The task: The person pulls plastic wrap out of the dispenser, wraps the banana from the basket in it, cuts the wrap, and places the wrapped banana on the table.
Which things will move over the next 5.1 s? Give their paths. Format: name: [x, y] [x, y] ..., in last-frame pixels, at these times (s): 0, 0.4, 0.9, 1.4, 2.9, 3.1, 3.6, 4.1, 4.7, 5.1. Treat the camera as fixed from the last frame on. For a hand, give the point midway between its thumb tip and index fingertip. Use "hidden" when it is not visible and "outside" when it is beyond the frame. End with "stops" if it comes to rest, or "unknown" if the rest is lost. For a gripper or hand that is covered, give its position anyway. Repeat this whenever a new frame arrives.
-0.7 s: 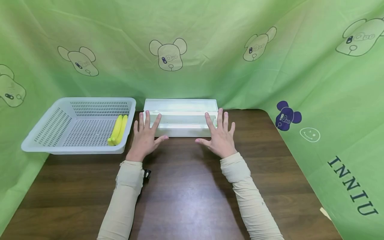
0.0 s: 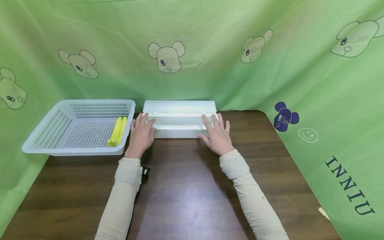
clear plastic wrap sheet: hidden [179, 127] [179, 129] [179, 130] [179, 120] [179, 119] [179, 114] [180, 110] [179, 106] [179, 104]
left hand: [166, 123] [162, 125] [161, 128] [162, 123] [158, 114] [158, 112] [156, 103] [156, 98] [153, 91] [152, 87]
right hand: [211, 125] [213, 128] [214, 130] [213, 131] [219, 112] [219, 109] [222, 102] [223, 97] [223, 91] [225, 87]

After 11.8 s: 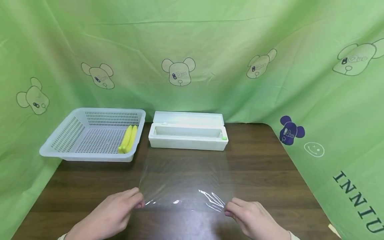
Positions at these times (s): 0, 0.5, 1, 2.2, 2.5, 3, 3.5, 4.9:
yellow banana bunch: [128, 139] [128, 139] [128, 139] [128, 139] [128, 139] [128, 139] [128, 139] [119, 127]
left hand: [146, 206] [153, 213] [153, 213] [159, 198] [159, 200] [146, 196] [135, 148] [110, 125]
right hand: [237, 214] [236, 216] [235, 216] [223, 205] [223, 209] [229, 222] [228, 187] [234, 137]

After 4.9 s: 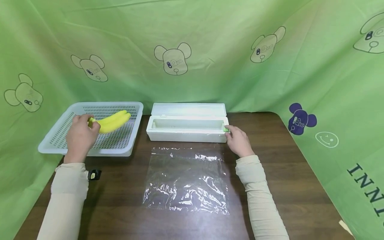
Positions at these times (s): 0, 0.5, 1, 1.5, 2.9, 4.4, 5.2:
yellow banana bunch: [112, 123] [138, 124] [174, 148] [186, 157] [185, 161] [184, 185] [185, 165]
left hand: [105, 120] [128, 119] [165, 135] [179, 146] [173, 154] [156, 207] [152, 201]
right hand: [236, 129] [236, 129] [236, 129] [236, 129] [243, 132] [238, 210] [239, 211]

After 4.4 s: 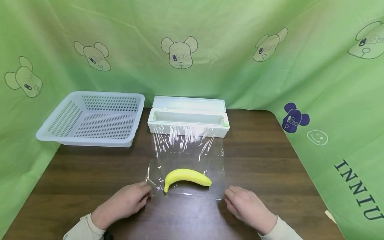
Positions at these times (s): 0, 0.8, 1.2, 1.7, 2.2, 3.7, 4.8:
yellow banana bunch: [187, 176] [189, 157] [189, 158] [189, 158] [189, 158] [189, 158] [187, 146]
clear plastic wrap sheet: [187, 165] [186, 168] [187, 167] [187, 166] [188, 152] [187, 148] [187, 138]
left hand: [158, 198] [155, 192] [156, 191] [156, 189] [159, 164] [163, 146] [180, 141]
right hand: [238, 200] [239, 202] [241, 201] [241, 196] [242, 169] [235, 156] [208, 141]

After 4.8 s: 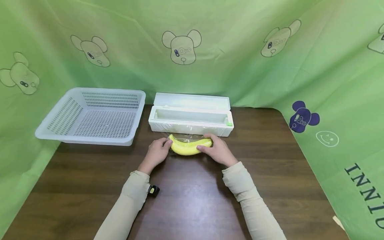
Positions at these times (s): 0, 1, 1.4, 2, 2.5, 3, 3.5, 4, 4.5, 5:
yellow banana bunch: [188, 147] [202, 139] stops
clear plastic wrap sheet: [188, 141] [208, 138] stops
left hand: [181, 141] [178, 132] [179, 120] [243, 124] [239, 125] [236, 126] [231, 124] [223, 123] [212, 122] [202, 121]
right hand: [211, 141] [236, 130] [240, 122] stops

